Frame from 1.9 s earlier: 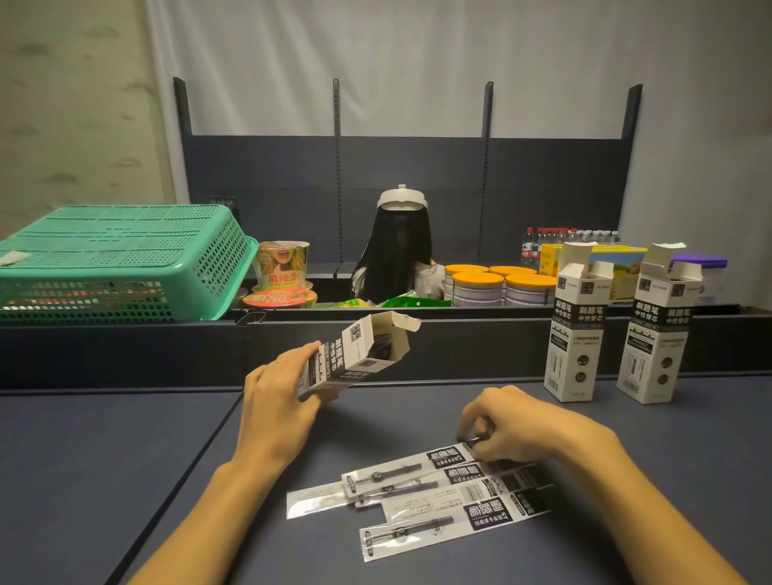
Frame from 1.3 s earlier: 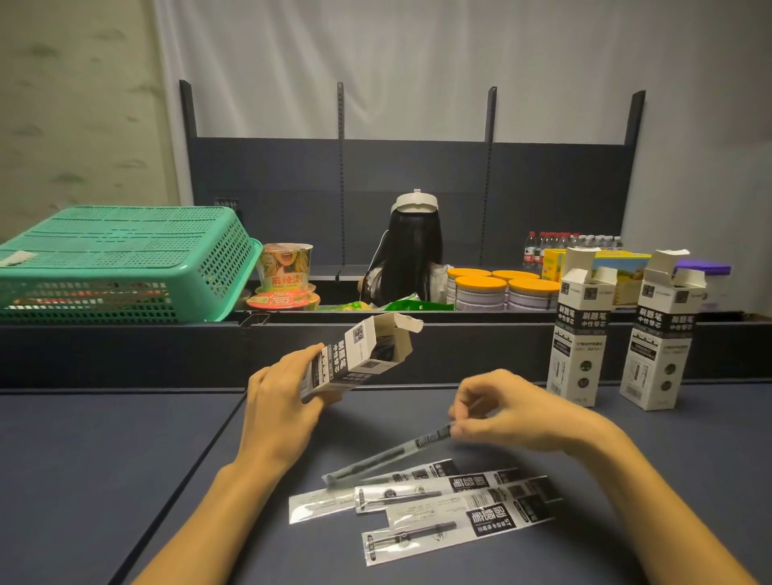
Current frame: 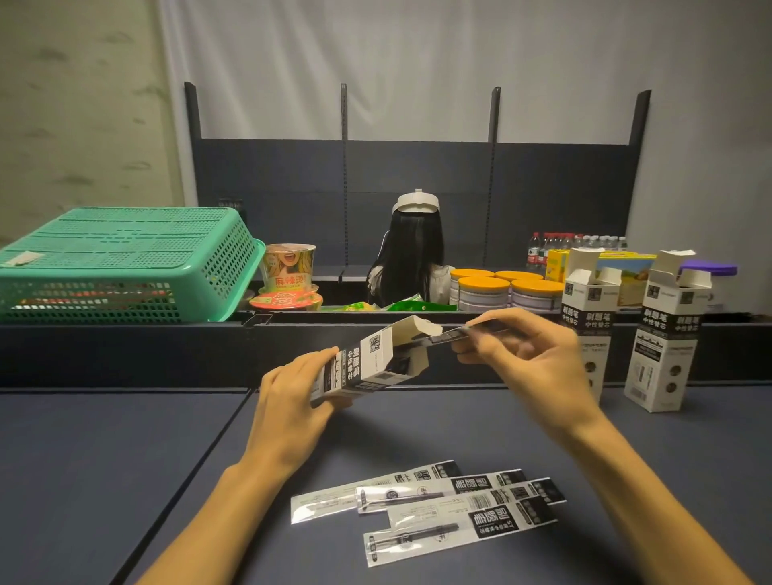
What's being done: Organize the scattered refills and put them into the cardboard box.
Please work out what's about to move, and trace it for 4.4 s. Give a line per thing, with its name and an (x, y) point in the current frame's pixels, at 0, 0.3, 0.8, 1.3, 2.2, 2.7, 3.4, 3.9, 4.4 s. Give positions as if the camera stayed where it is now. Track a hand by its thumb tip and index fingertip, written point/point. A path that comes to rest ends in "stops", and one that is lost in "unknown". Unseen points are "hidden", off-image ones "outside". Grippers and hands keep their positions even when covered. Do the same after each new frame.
open white and black cardboard refill box: (368, 363) (374, 364) (380, 370) (385, 381) (364, 360) (364, 360) (357, 355) stops
packaged pen refill: (374, 491) (374, 491) (374, 491) (374, 491) (374, 491) (374, 491) (432, 389) (491, 311) (461, 315)
left hand: (347, 396)/(336, 346) (352, 400)/(339, 351) (351, 406)/(343, 353) (356, 410)/(353, 358) (347, 396)/(332, 346) stops
right hand: (470, 338)/(465, 324) (458, 350)/(448, 336) (437, 373)/(421, 367) (420, 398)/(403, 370) (442, 410)/(440, 406) (433, 468)/(434, 464) (470, 342)/(468, 346) (546, 293)/(538, 292) (511, 310)/(507, 308)

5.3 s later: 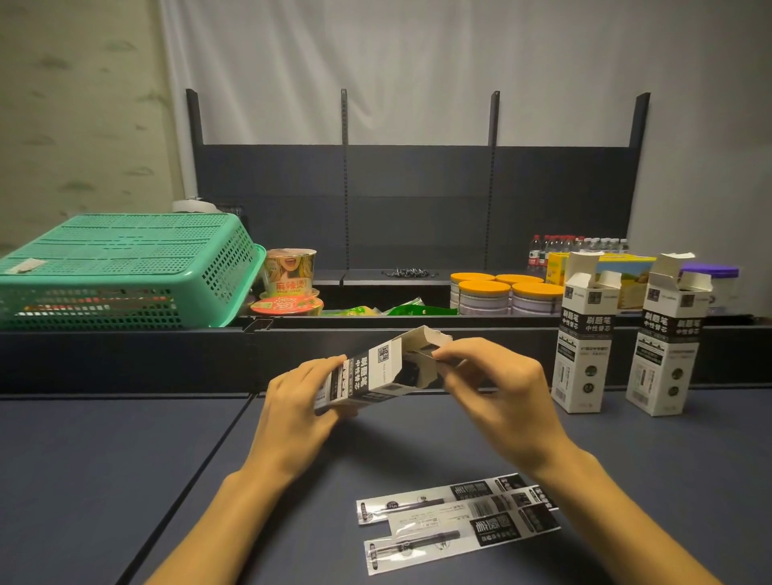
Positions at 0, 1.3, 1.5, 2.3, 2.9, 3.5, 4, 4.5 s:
open white and black cardboard refill box: (375, 369) (374, 369) (369, 365) (365, 364) (360, 358) (362, 358) (376, 369) (380, 377)
packaged pen refill: (439, 498) (439, 498) (439, 498) (440, 489) (463, 377) (478, 309) (443, 340) hidden
left hand: (352, 407)/(344, 358) (351, 406)/(343, 356) (349, 403)/(338, 353) (348, 402)/(332, 351) (348, 397)/(328, 349) (349, 399)/(330, 348) (355, 407)/(344, 354) (357, 411)/(352, 360)
right hand: (442, 370)/(434, 352) (441, 381)/(426, 364) (453, 368)/(441, 364) (490, 489)/(505, 474) (504, 341)/(502, 339) (537, 307)/(521, 297) (460, 348)/(451, 332) (447, 375)/(432, 357)

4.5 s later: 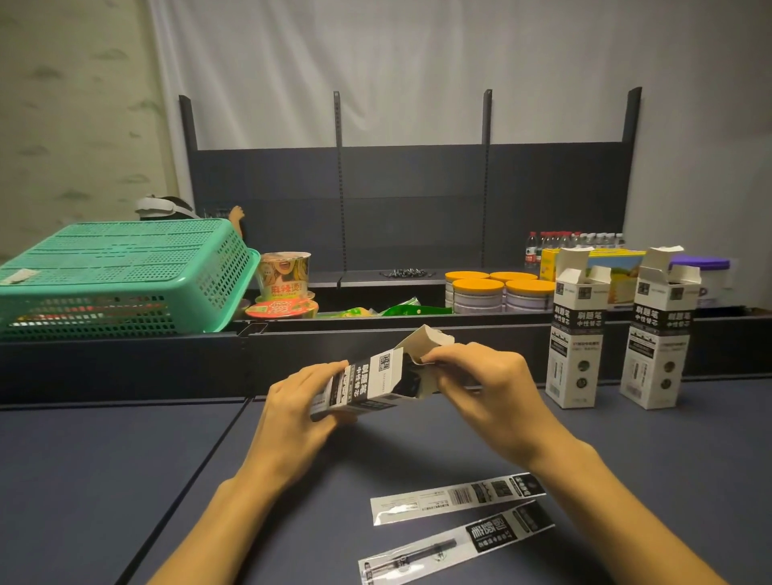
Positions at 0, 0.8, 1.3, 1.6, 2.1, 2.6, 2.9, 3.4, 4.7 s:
open white and black cardboard refill box: (373, 378) (381, 389) (382, 388) (388, 394) (374, 375) (358, 366) (358, 366) (354, 363) (362, 366)
packaged pen refill with barcode side showing: (457, 498) (457, 498) (457, 498) (457, 498) (457, 498) (457, 498) (457, 498) (449, 486) (445, 327)
left hand: (351, 412)/(345, 362) (358, 417)/(355, 366) (359, 417)/(354, 365) (358, 422)/(359, 370) (353, 413)/(346, 362) (346, 404)/(328, 357) (346, 403)/(326, 356) (342, 400)/(322, 353) (345, 404)/(332, 354)
right hand: (438, 374)/(422, 356) (425, 390)/(405, 379) (421, 399)/(399, 378) (421, 422)/(386, 377) (426, 397)/(397, 362) (444, 379)/(433, 378) (469, 457)/(475, 440) (483, 483)/(498, 463) (486, 320)/(465, 309)

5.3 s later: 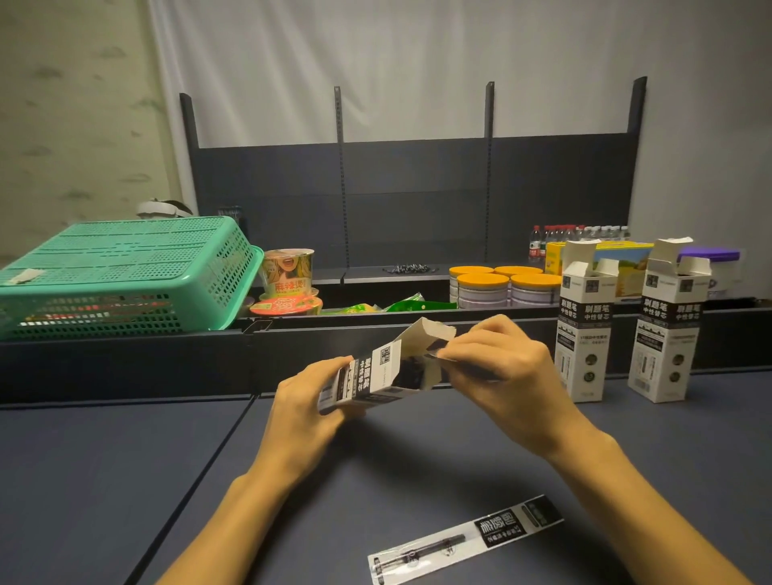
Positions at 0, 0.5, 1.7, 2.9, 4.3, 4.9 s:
open white and black cardboard refill box: (378, 370) (377, 371) (375, 366) (363, 357) (371, 364) (373, 367)
packaged pen refill: (467, 539) (467, 539) (467, 539) (430, 434) (457, 323) (417, 343)
left hand: (363, 407)/(352, 358) (362, 407)/(350, 356) (361, 405)/(347, 354) (352, 399)/(334, 349) (350, 399)/(342, 349) (359, 403)/(349, 351)
right hand: (443, 365)/(438, 349) (439, 367)/(426, 351) (438, 365)/(427, 355) (453, 418)/(458, 417) (485, 317)/(477, 312) (446, 351)/(440, 333)

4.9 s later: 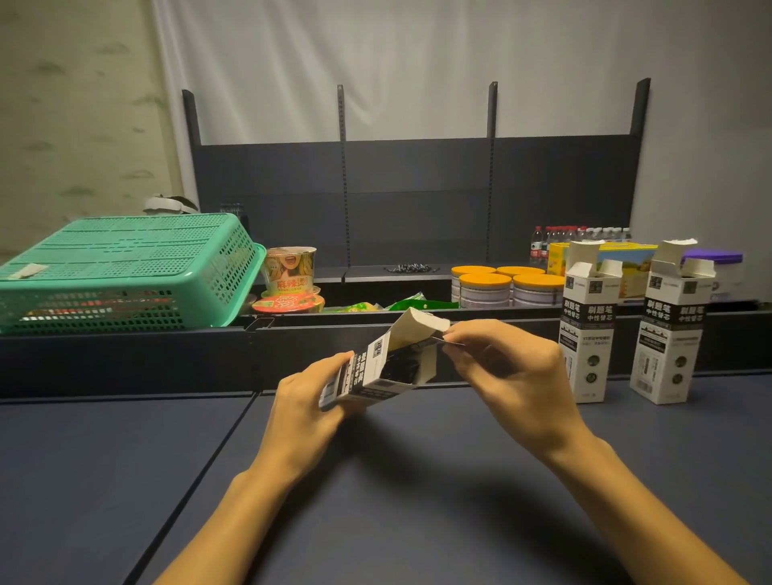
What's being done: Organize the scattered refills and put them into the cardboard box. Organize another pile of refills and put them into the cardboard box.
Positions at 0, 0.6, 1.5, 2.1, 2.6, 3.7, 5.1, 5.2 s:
open white and black cardboard refill box: (376, 365) (379, 367) (388, 375) (384, 371) (374, 358) (415, 339) stops
left hand: (362, 401)/(352, 349) (362, 402)/(355, 349) (368, 406)/(363, 353) (368, 405)/(362, 356) (357, 400)/(348, 348) (428, 366)/(405, 332) outside/(3, 514) outside
right hand: (451, 350)/(445, 332) (458, 347)/(447, 322) (433, 373)/(416, 356) (429, 379)/(408, 359) (456, 348)/(452, 335) (522, 371)/(508, 348) (175, 457)/(183, 426) (102, 473)/(116, 436)

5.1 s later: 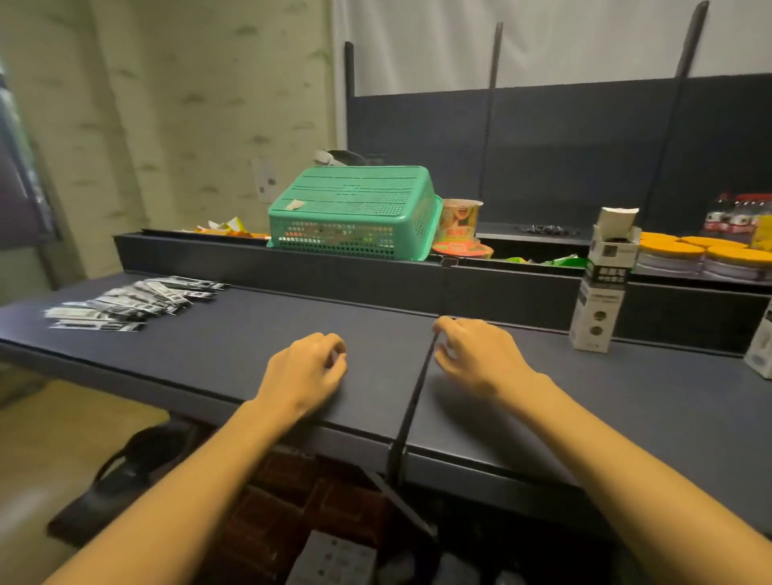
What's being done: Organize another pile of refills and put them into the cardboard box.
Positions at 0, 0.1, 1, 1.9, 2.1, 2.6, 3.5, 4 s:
bunch of packaged pen refills: (99, 318) (99, 318) (99, 318) (99, 318) (104, 308) (109, 308) (100, 296) (172, 317)
left hand: (344, 352)/(343, 350) (306, 357)/(308, 352) (91, 330)/(102, 312) (94, 317)/(146, 298) (97, 318)/(146, 296) (118, 319)/(126, 305) (117, 303)/(110, 295) (180, 330)/(171, 315)
right hand: (436, 340)/(434, 322) (394, 339)/(393, 320) (195, 287)/(200, 277) (163, 310)/(178, 299) (166, 306)/(182, 297) (168, 304)/(184, 295) (174, 308)/(193, 298) (216, 339)/(239, 326)

